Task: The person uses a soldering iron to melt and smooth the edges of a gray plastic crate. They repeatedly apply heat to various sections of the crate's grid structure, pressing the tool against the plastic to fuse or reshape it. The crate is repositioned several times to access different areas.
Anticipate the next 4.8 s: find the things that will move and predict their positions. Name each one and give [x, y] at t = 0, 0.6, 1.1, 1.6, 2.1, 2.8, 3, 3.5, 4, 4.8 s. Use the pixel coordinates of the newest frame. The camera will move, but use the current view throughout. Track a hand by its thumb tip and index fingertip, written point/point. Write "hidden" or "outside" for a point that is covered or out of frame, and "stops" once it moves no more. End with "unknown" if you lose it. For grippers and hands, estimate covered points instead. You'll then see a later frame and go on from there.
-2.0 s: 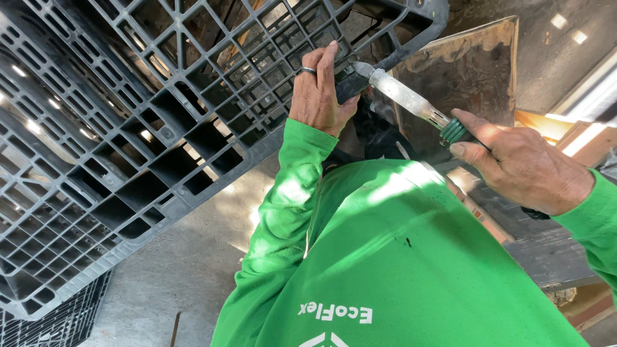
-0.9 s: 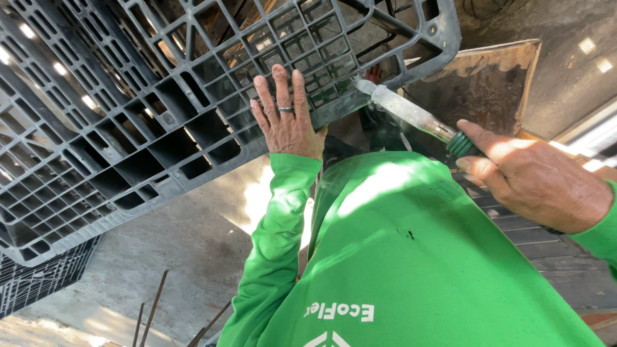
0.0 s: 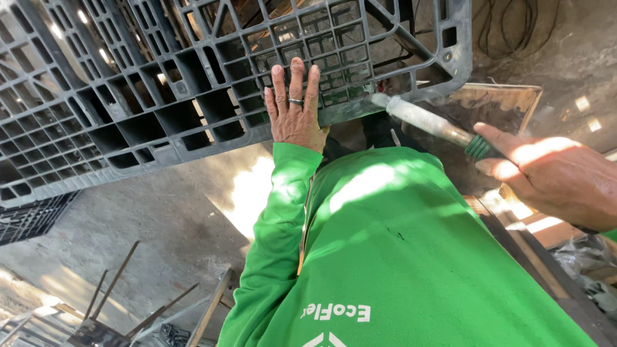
gray plastic grid crate: [193, 77] [196, 65] [168, 54] outside [174, 26] outside [259, 3] [189, 18] outside [137, 54]
green-handled soldering iron: [470, 144] [470, 120] [553, 35] [539, 56] [524, 94] outside outside outside outside [383, 97]
left hand: [329, 126]/[314, 67] [332, 128]/[312, 65] [429, 15]/outside outside [412, 44]/outside [275, 111]/[305, 101] [276, 111]/[303, 101] [275, 115]/[301, 106] [260, 127]/[291, 126] [62, 172]/[87, 182]
right hand: [501, 175]/[481, 157] [501, 150]/[486, 115] [545, 87]/[524, 57] [517, 109]/[514, 74] [484, 145]/[497, 105] outside outside outside outside [374, 133]/[382, 102]

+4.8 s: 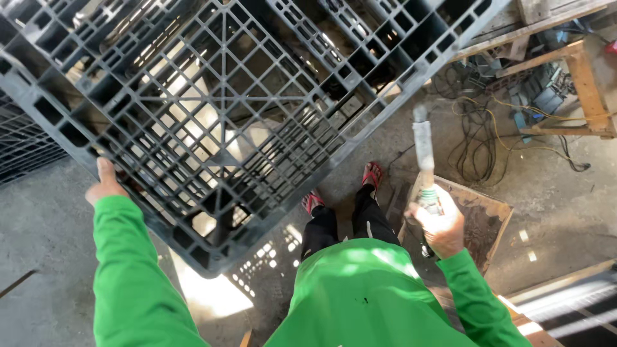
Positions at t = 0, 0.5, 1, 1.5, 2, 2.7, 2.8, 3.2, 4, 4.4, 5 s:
gray plastic grid crate: [227, 92] [234, 78] [266, 74] [305, 78] [312, 77] [348, 51] [351, 44] [354, 36] [351, 41] outside outside
green-handled soldering iron: [426, 183] [538, 173] [596, 80] outside outside outside outside outside outside outside outside
left hand: [103, 156]/[107, 176] [367, 100]/[343, 64] [367, 62]/[340, 38] [350, 30]/[321, 34] [347, 23]/[322, 30] outside/[340, 4] outside/[345, 4] outside/[350, 4] outside outside outside
right hand: [414, 207]/[423, 187] [533, 203]/[549, 181] [600, 112]/[605, 101] [541, 0]/outside outside outside outside outside outside outside outside

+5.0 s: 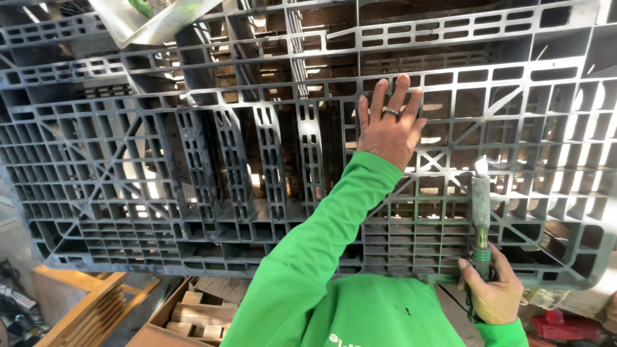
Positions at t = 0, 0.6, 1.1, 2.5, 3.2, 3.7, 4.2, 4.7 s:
gray plastic grid crate: [308, 120] [305, 148] [284, 128] stops
green-handled soldering iron: [481, 241] [480, 242] [396, 231] [363, 130] [366, 133] [342, 134] [327, 136] [330, 137]
left hand: [421, 126]/[417, 94] [353, 247]/[351, 231] [302, 58]/[304, 32] [316, 50]/[320, 28] [315, 48]/[321, 28] [316, 40]/[318, 30] [314, 37]/[317, 23] [317, 39]/[321, 24]
right hand: [463, 264]/[478, 244] [463, 267]/[474, 244] [400, 269]/[391, 224] [379, 145]/[369, 165] [378, 148]/[370, 160] [349, 152]/[340, 160] [325, 155]/[323, 148] [328, 154]/[326, 148]

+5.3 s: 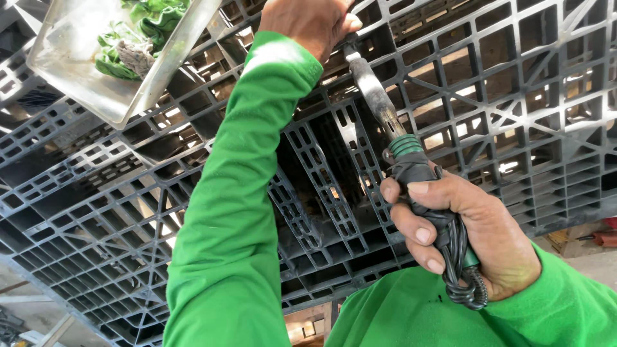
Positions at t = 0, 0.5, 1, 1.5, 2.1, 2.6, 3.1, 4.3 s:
left hand: [354, 25]/[329, 27] [354, 16]/[346, 12] [350, 17]/[344, 17] [338, 13]/[340, 17] [323, 57]/[319, 43] [335, 55]/[322, 59] [332, 55]/[323, 54] [331, 54]/[325, 52]
right hand: [420, 184]/[395, 193] [421, 186]/[397, 195] [421, 195]/[402, 187] [431, 194]/[414, 191] [435, 192]/[411, 177] [428, 194]/[399, 168] [431, 190]/[401, 172] [432, 178]/[421, 193]

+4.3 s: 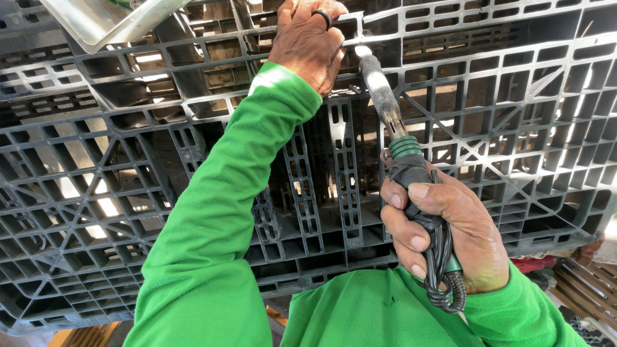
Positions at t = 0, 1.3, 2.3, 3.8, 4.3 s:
right hand: [422, 185]/[406, 197] [399, 198]/[423, 155] [401, 191]/[424, 142] stops

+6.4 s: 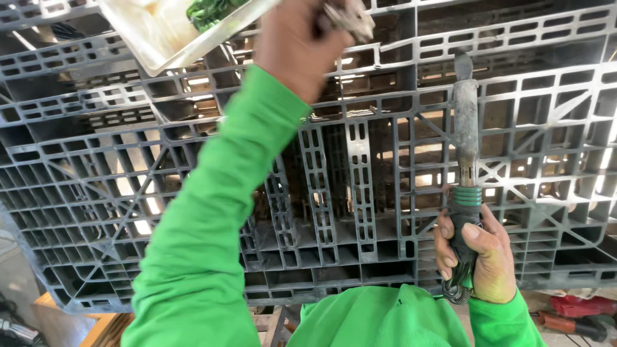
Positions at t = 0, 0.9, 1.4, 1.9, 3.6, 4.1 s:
green-handled soldering iron: [468, 188] [448, 196] [423, 174] [422, 172] [445, 154] [466, 155]
gray rag: [349, 19] [373, 62] hidden hidden hidden hidden
left hand: [343, 13]/outside [363, 60]/[366, 50] [339, 49]/[351, 22] [317, 20]/[307, 12] [359, 72]/[357, 43] [349, 70]/[358, 39]
right hand: [468, 227]/[449, 192] [456, 224]/[444, 195] [430, 210]/[429, 172] [429, 206]/[430, 168] [452, 186]/[446, 150] [480, 201]/[480, 144]

